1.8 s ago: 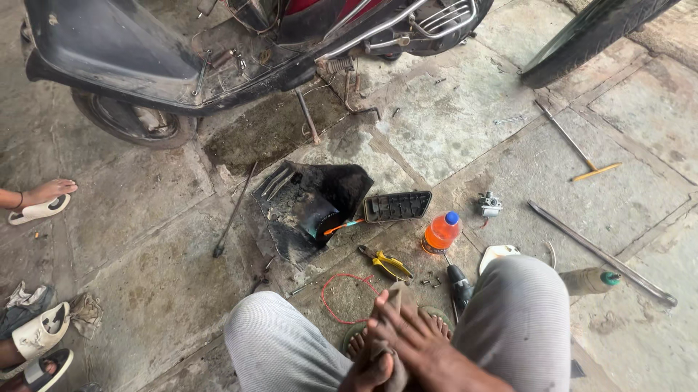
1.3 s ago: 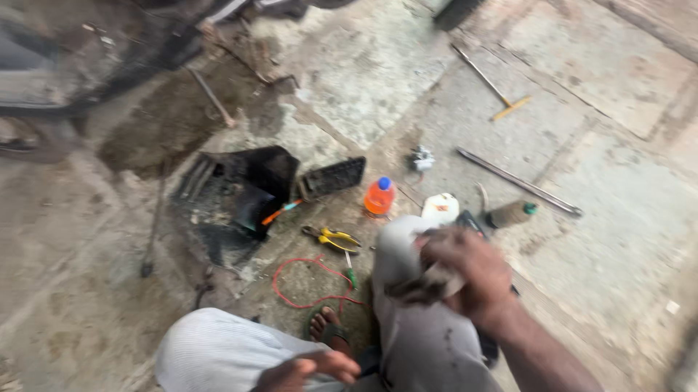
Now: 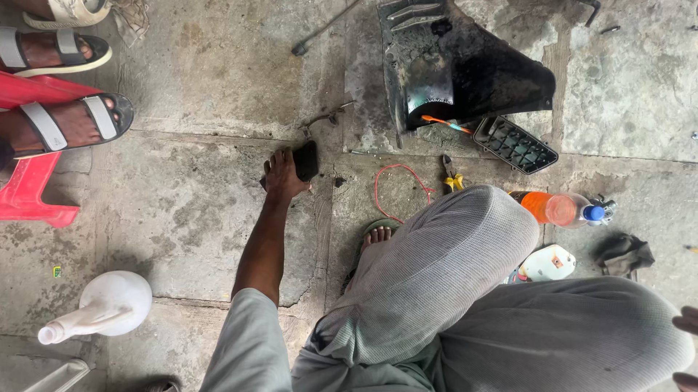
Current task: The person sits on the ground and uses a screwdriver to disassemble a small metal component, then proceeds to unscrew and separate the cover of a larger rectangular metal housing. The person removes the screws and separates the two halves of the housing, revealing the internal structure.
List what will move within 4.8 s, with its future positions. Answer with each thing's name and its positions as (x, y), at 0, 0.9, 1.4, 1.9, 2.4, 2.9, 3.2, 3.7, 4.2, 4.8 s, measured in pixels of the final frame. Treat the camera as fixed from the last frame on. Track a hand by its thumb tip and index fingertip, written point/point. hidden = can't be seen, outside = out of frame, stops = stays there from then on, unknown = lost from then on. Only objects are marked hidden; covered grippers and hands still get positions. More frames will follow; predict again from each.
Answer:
black foam filter sheet: (302, 163) (300, 163) (301, 145) (287, 134) (255, 207) (224, 246) (199, 248) (162, 268) (161, 290) (161, 284)
flat black foam scrap: hidden hidden hidden hidden hidden hidden hidden (73, 193) outside outside
left hand: (309, 187)/(287, 147) (307, 186)/(284, 153) (317, 169)/(283, 135) (317, 166)/(257, 115) (255, 206)/(232, 163) (217, 230)/(222, 224) (181, 236)/(192, 228) (115, 249)/(129, 237) (112, 275)/(133, 263) (119, 268)/(143, 257)
right hand: (638, 360)/(663, 297) (637, 322)/(659, 296) (549, 256)/(554, 221) (278, 121)/(301, 82) (248, 179)/(248, 164) (194, 205)/(202, 195) (167, 203)/(183, 195) (54, 180)/(67, 169) outside outside

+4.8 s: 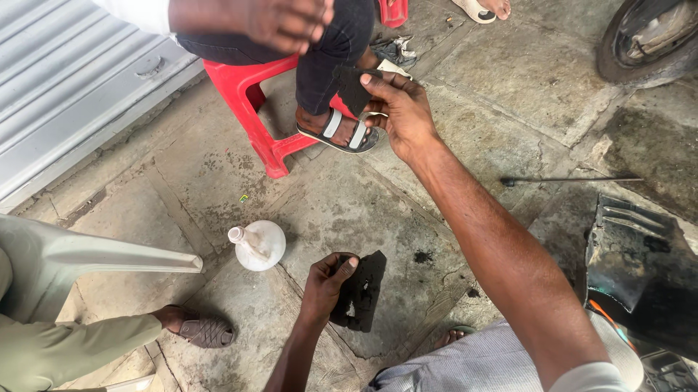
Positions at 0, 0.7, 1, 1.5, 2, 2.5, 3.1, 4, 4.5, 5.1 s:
black foam filter sheet: (360, 290) (355, 278) (366, 279) (378, 280) (106, 318) hidden hidden hidden hidden hidden
small black foam scrap: hidden hidden hidden (401, 241) (434, 220) (414, 231) (409, 228) hidden hidden hidden
left hand: (355, 261)/(360, 264) (349, 251)/(354, 252) (356, 250)/(362, 249) (371, 267)/(373, 254) (49, 328)/(27, 309) outside outside/(18, 335) (388, 301)/(404, 297) (467, 355)/(486, 349) outside/(527, 379)
right hand: (367, 80)/(369, 84) (361, 142)/(358, 137) (373, 267)/(375, 237) (390, 257)/(394, 251) (419, 238)/(419, 230) (399, 253)/(402, 238) (393, 245)/(403, 233) outside outside outside

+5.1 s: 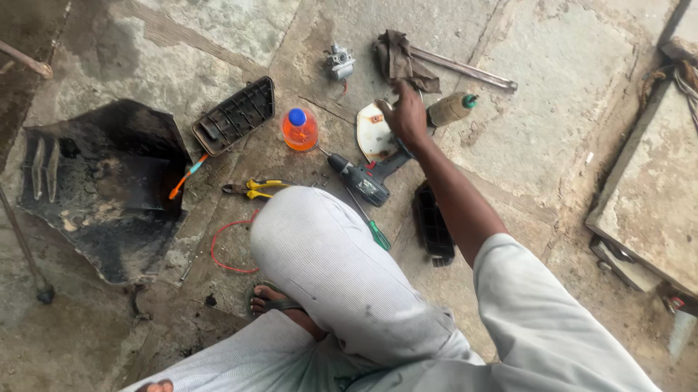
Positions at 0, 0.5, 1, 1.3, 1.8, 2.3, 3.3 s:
grey-brown cloth rag: (401, 61) (397, 39) (120, 115) outside outside outside (105, 350)
orange and teal toothbrush: (189, 175) (189, 175) (189, 175) (189, 175) (189, 175) (195, 204) (204, 238)
left hand: (116, 380)/(98, 372) (129, 375)/(127, 360) (174, 323)/(162, 284) (82, 377)/(54, 358) outside (6, 358)/outside (121, 305)/(127, 316)
right hand: (377, 104)/(392, 86) (390, 27)/(396, 36) (184, 118)/(143, 78) (92, 358)/(81, 371) (199, 208)/(194, 188) (211, 197)/(206, 184) (215, 251)/(224, 242)

